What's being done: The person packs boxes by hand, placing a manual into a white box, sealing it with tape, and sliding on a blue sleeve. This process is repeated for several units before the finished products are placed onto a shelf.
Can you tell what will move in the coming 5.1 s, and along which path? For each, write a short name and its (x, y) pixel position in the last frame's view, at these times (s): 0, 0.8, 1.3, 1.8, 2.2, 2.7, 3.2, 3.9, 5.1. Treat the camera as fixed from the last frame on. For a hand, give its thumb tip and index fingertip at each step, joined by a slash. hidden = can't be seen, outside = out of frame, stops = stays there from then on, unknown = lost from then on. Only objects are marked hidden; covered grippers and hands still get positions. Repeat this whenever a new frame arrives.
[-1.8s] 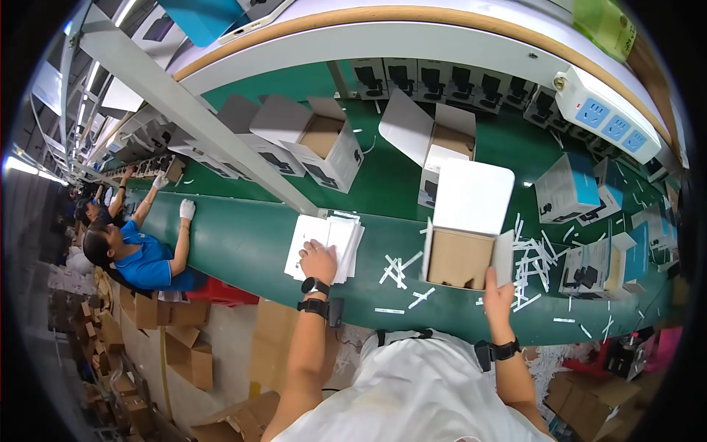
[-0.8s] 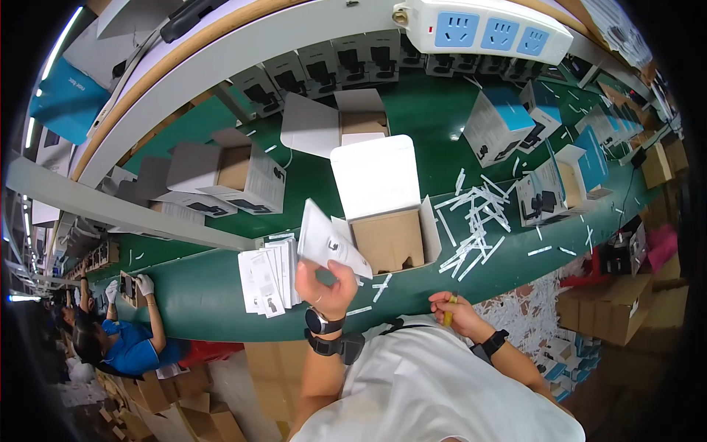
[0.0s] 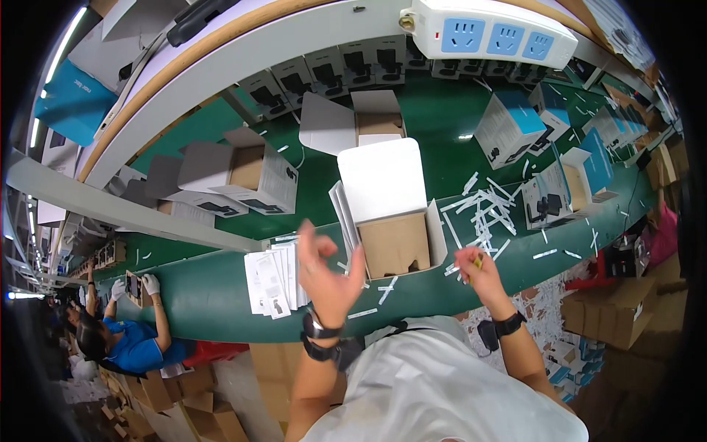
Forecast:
white product box with blue lid: (393, 238) (393, 238) (396, 235) (400, 235) (398, 230) (399, 232) (409, 228) (380, 252) (387, 257)
small yellow pick tool: (477, 263) (481, 259) (468, 244) (454, 229) (458, 204) (462, 172) hidden hidden hidden
left hand: (351, 249)/(336, 226) (361, 254)/(350, 239) (409, 283)/(413, 250) (402, 282)/(417, 253) (408, 285)/(412, 269) (406, 291)/(420, 258) (409, 301)/(409, 271) (355, 270)/(355, 254) (365, 283)/(337, 252)
right hand: (459, 260)/(455, 257) (463, 255)/(459, 248) (436, 265)/(432, 253) (442, 225)/(448, 224) (372, 235)/(382, 228) (481, 138)/(444, 154) (363, 260)/(378, 245) (379, 257)/(383, 249) (463, 228)/(468, 219)

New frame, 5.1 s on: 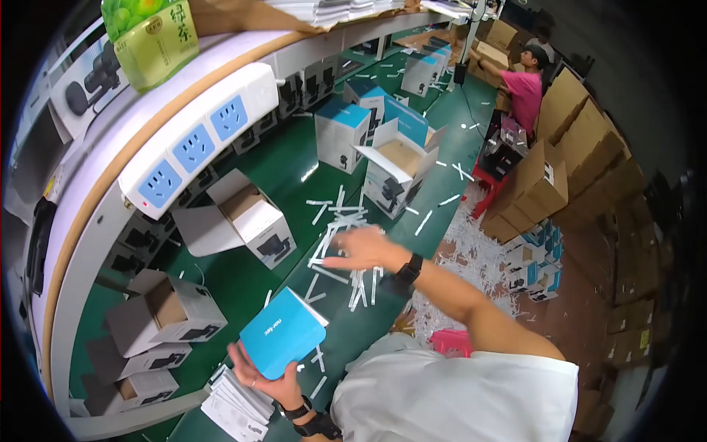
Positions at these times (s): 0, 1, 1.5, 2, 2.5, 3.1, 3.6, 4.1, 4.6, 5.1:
white product box with blue lid: (282, 333) (283, 325) (282, 326) (283, 326) (216, 242) (212, 252) (213, 244) stops
white product box with blue lid: (252, 224) (252, 224) (252, 224) (252, 224) (260, 213) (262, 207) (293, 296) (301, 308) (291, 320) (274, 326)
white folded manual: hidden hidden hidden hidden hidden hidden (226, 409) (202, 404) (230, 358) hidden
small yellow pick tool: hidden (335, 337) (333, 319) (329, 311) (294, 206) (294, 181) (305, 308) (382, 274) (344, 311) (329, 340)
left hand: (285, 360)/(246, 354) (307, 365)/(285, 337) (313, 347)/(289, 324) (311, 350)/(281, 321) (249, 240)/(210, 237) (246, 232)/(218, 223) (243, 389)/(216, 402) (218, 415)/(214, 416) (249, 373)/(229, 369) (309, 354)/(277, 333)
right hand: (324, 266)/(328, 254) (329, 334)/(310, 328) (327, 337)/(300, 317) (326, 332)/(289, 301) (292, 209)/(283, 198) (285, 193)/(287, 182) (296, 319)/(297, 308) (355, 288)/(357, 283) (329, 330)/(323, 300) (321, 353)/(296, 322)

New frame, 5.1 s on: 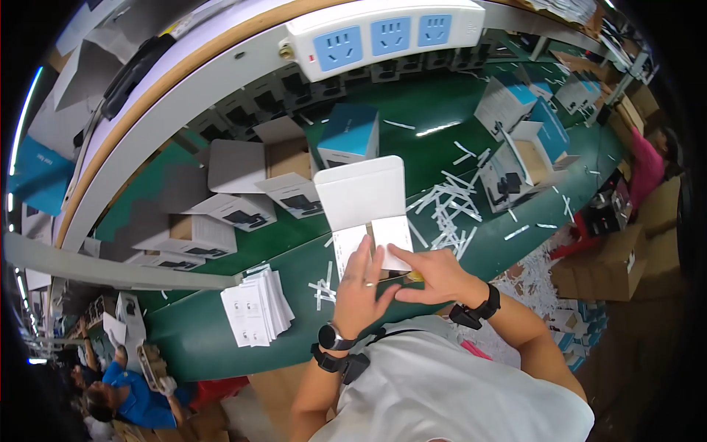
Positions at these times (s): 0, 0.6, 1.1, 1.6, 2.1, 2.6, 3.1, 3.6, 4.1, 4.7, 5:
white product box with blue lid: (371, 241) (372, 242) (365, 245) (360, 243) (358, 252) (351, 267) (347, 269) (340, 269) (338, 271) (338, 269) (331, 275)
small yellow pick tool: (414, 277) (425, 230) (407, 243) (415, 213) (422, 184) (359, 271) (369, 287) (377, 301) (384, 313) hidden hidden
white tape backing strip: hidden hidden hidden (332, 263) (457, 147) hidden hidden hidden hidden hidden hidden
white tape backing strip: hidden hidden hidden hidden hidden (341, 292) (434, 220) hidden hidden hidden hidden
left hand: (385, 281)/(375, 247) (393, 281)/(390, 249) (391, 283)/(386, 254) (383, 289)/(380, 273) (387, 290)/(380, 255) (350, 295)/(349, 280) (347, 296)/(313, 265) (334, 304)/(320, 279) (349, 306)/(346, 274) (331, 297)/(309, 243) (326, 246)/(307, 195)
right hand: (400, 285)/(394, 247) (417, 229)/(421, 225) (393, 240)/(400, 234) (331, 249)/(340, 240) (436, 148)/(403, 166) (345, 282)/(353, 269) (426, 221)/(423, 219) (378, 296)/(373, 281) (374, 305)/(368, 292) (356, 302)/(344, 254) (356, 302)/(344, 255)

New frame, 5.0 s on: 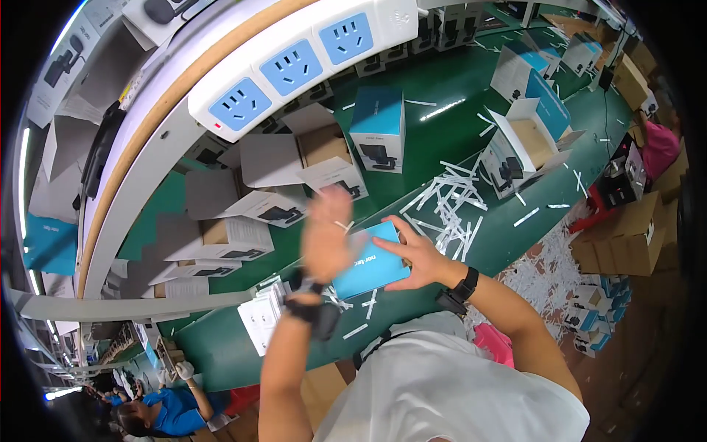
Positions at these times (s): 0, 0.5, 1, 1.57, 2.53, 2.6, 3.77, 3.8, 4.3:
white product box with blue lid: (367, 261) (379, 255) (455, 148) (436, 116) stops
white product box with blue lid: (329, 160) (329, 160) (342, 162) (361, 244) (313, 284) (313, 284) (333, 272) stops
white folded manual: hidden hidden hidden (250, 326) (257, 329) (268, 298) hidden hidden hidden
left hand: (359, 235)/(337, 190) (368, 294)/(364, 238) (343, 177)/(336, 152) (351, 282)/(359, 272) (265, 333)/(238, 340) (288, 315)/(261, 319) (363, 309)/(348, 283) stops
right hand: (391, 286)/(376, 242) (398, 288)/(384, 245) (434, 175)/(466, 154) (445, 184)/(439, 163) (426, 288)/(423, 282) (420, 292)/(418, 286) (373, 274)/(371, 259) (374, 268)/(374, 255) (367, 260)/(372, 257)

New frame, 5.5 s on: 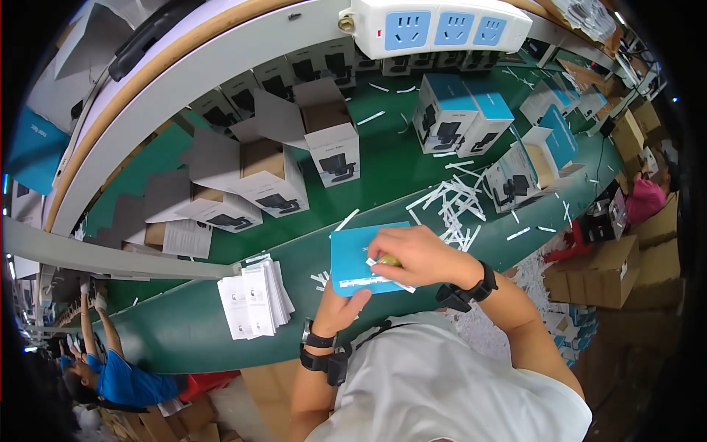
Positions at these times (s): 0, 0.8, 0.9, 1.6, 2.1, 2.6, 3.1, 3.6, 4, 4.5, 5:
white product box with blue lid: (372, 259) (363, 256) (360, 257) (351, 261) (365, 242) (412, 124) stops
white product box with blue lid: (330, 137) (330, 137) (330, 137) (330, 137) (330, 137) (343, 148) (395, 221) (368, 236) (348, 247) (344, 250) (343, 250)
small yellow pick tool: (388, 261) (440, 268) (418, 285) hidden hidden hidden (452, 201) (432, 238) (414, 269) hidden hidden
left hand: (369, 294)/(368, 271) (358, 291)/(345, 263) (356, 292)/(346, 266) (351, 294)/(356, 273) (353, 277)/(348, 222) (325, 175)/(325, 171) (258, 301)/(247, 292) (233, 306)/(230, 310) (311, 276)/(290, 260) (358, 289)/(364, 263) (358, 290)/(362, 264)
right hand: (379, 268)/(380, 256) (417, 273)/(420, 242) (398, 291)/(396, 266) (385, 299)/(377, 282) (380, 276)/(378, 227) (403, 135)/(432, 109) (429, 193)/(439, 194) (398, 244)/(401, 231) (391, 274)/(396, 251) (391, 258)/(395, 247) (382, 236)/(393, 235)

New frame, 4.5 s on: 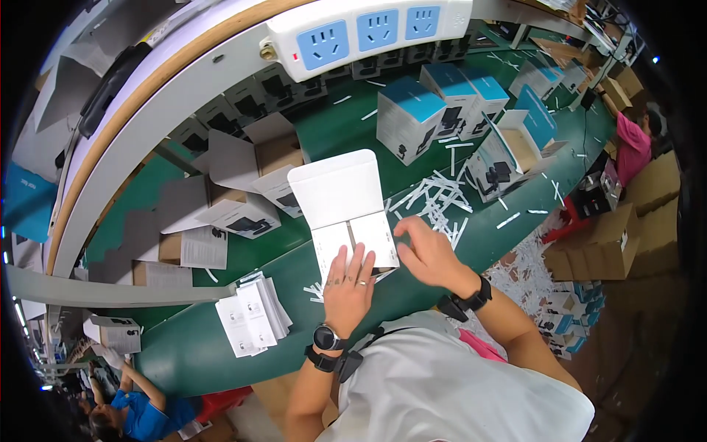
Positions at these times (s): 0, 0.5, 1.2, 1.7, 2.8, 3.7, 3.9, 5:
white product box with blue lid: (353, 243) (352, 244) (344, 244) (339, 261) (322, 264) (325, 263) (324, 265) (313, 272)
left hand: (370, 279)/(373, 253) (370, 280)/(371, 254) (364, 287)/(364, 268) (348, 294)/(344, 273) (329, 295)/(326, 278) (323, 295)/(312, 278) (320, 299)/(309, 281) (330, 306)/(321, 280)
right hand: (398, 245)/(400, 235) (387, 227)/(397, 225) (311, 243)/(319, 235) (345, 264)/(346, 259) (327, 274)/(325, 270) (407, 263)/(406, 254) (381, 277)/(374, 264) (352, 307)/(340, 298)

